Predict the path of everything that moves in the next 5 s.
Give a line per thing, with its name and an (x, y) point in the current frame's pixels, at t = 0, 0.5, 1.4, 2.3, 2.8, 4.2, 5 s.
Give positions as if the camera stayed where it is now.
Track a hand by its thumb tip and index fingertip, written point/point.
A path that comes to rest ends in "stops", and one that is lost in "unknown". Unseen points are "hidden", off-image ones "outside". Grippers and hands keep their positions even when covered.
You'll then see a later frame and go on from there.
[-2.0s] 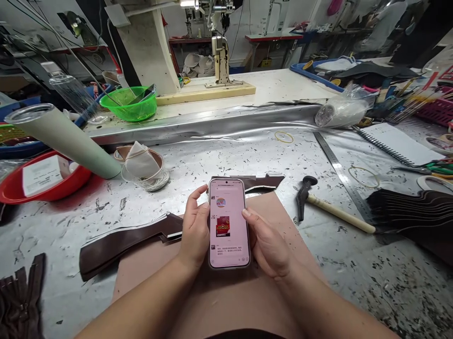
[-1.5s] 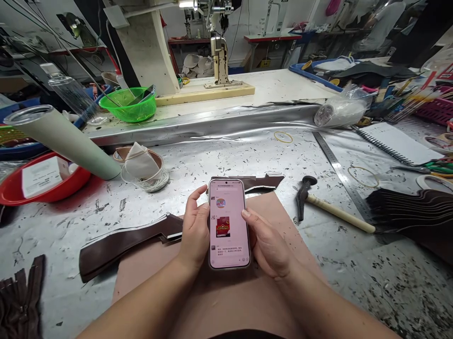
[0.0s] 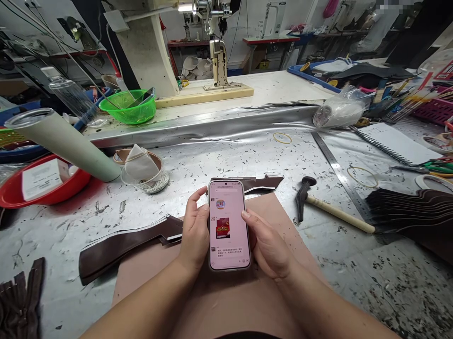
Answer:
right hand: (242, 209)/(227, 205) (241, 209)/(228, 206) (234, 225)/(225, 207) (241, 212)/(228, 205) (236, 218)/(226, 206) (236, 228)/(225, 208) (237, 230)/(225, 209)

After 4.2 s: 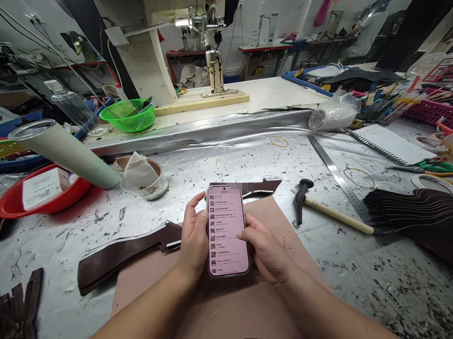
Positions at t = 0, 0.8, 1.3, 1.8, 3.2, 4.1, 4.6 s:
left hand: (208, 207)/(206, 195) (207, 208)/(205, 195) (208, 207)/(205, 194) (208, 207)/(205, 195) (212, 209)/(214, 207) (209, 208)/(208, 198) (209, 208)/(204, 196)
right hand: (235, 233)/(224, 213) (236, 234)/(224, 214) (234, 224)/(225, 212) (233, 222)/(225, 212) (233, 227)/(225, 211) (233, 223)/(225, 213) (244, 209)/(228, 214)

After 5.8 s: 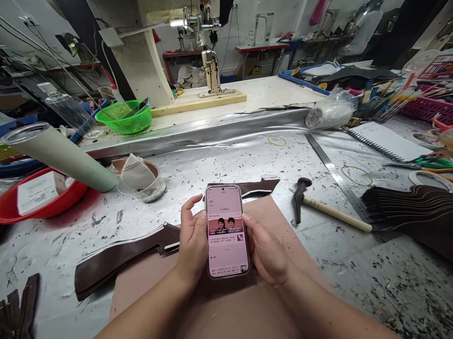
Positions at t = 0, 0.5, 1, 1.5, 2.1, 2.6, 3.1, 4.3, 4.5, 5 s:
left hand: (206, 210)/(202, 198) (206, 210)/(202, 198) (206, 210)/(201, 199) (205, 209)/(200, 198) (205, 209)/(201, 198) (205, 209)/(201, 198) (209, 211)/(213, 200) (200, 210)/(193, 195) (199, 208)/(192, 195) (201, 209)/(196, 196)
right hand: (241, 211)/(224, 213) (241, 211)/(223, 213) (229, 227)/(223, 215) (238, 214)/(223, 209) (237, 216)/(224, 211) (232, 227)/(222, 213) (231, 227)/(222, 212) (236, 217)/(219, 211) (232, 224)/(217, 212) (230, 231)/(218, 216)

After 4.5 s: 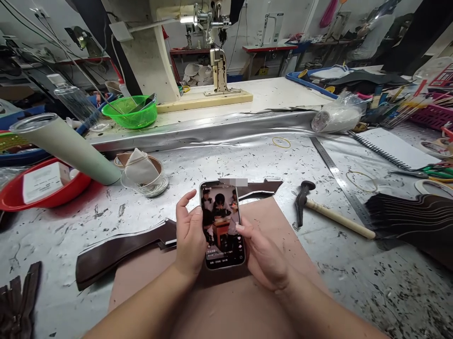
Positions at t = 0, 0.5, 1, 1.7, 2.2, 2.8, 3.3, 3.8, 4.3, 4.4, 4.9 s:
smartphone: (222, 224) (225, 226) (221, 225) (222, 226) (223, 226) (225, 231) stops
right hand: (234, 222)/(220, 210) (232, 229)/(221, 213) (223, 261)/(215, 214) (230, 232)/(219, 208) (230, 239)/(219, 214) (242, 210)/(221, 211) (240, 216)/(219, 214) (240, 215)/(219, 215) (239, 212)/(217, 213) (239, 212)/(217, 212) (245, 207)/(219, 207)

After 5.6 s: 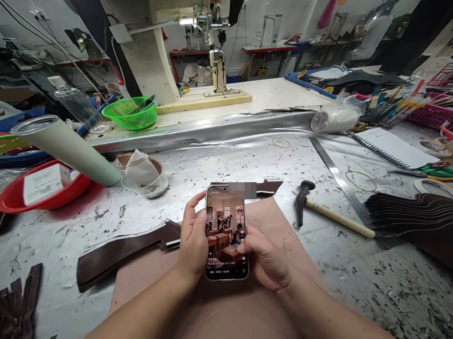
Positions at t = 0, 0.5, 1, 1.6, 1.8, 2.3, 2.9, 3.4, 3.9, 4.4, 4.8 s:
smartphone: (226, 231) (227, 231) (227, 231) (227, 231) (227, 231) (226, 231) (226, 231) (226, 231) (226, 231) (216, 223) (218, 224)
left hand: (206, 209)/(204, 193) (206, 208)/(205, 194) (207, 209)/(205, 195) (206, 208)/(205, 194) (206, 208)/(205, 194) (207, 208)/(205, 193) (208, 207)/(206, 194) (207, 208)/(205, 194) (208, 208)/(206, 194) (196, 204)/(192, 191) (197, 205)/(195, 192)
right hand: (238, 249)/(221, 224) (236, 248)/(220, 221) (236, 249)/(221, 226) (235, 248)/(219, 224) (234, 248)/(220, 225) (235, 249)/(221, 227) (233, 249)/(220, 226) (236, 248)/(221, 223) (234, 247)/(220, 222) (222, 260)/(215, 218) (229, 259)/(215, 222)

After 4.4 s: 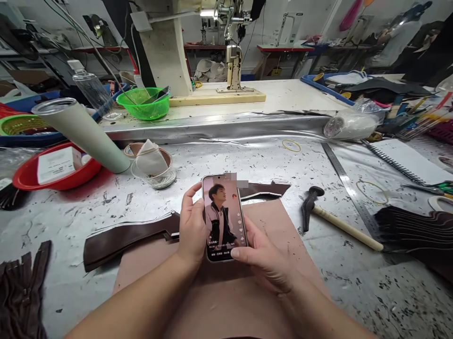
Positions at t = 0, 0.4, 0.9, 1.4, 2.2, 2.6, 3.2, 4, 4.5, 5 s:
right hand: (229, 254)/(222, 212) (235, 254)/(222, 216) (235, 253)/(222, 217) (230, 252)/(220, 216) (237, 224)/(225, 209) (237, 251)/(221, 217) (226, 250)/(220, 218) stops

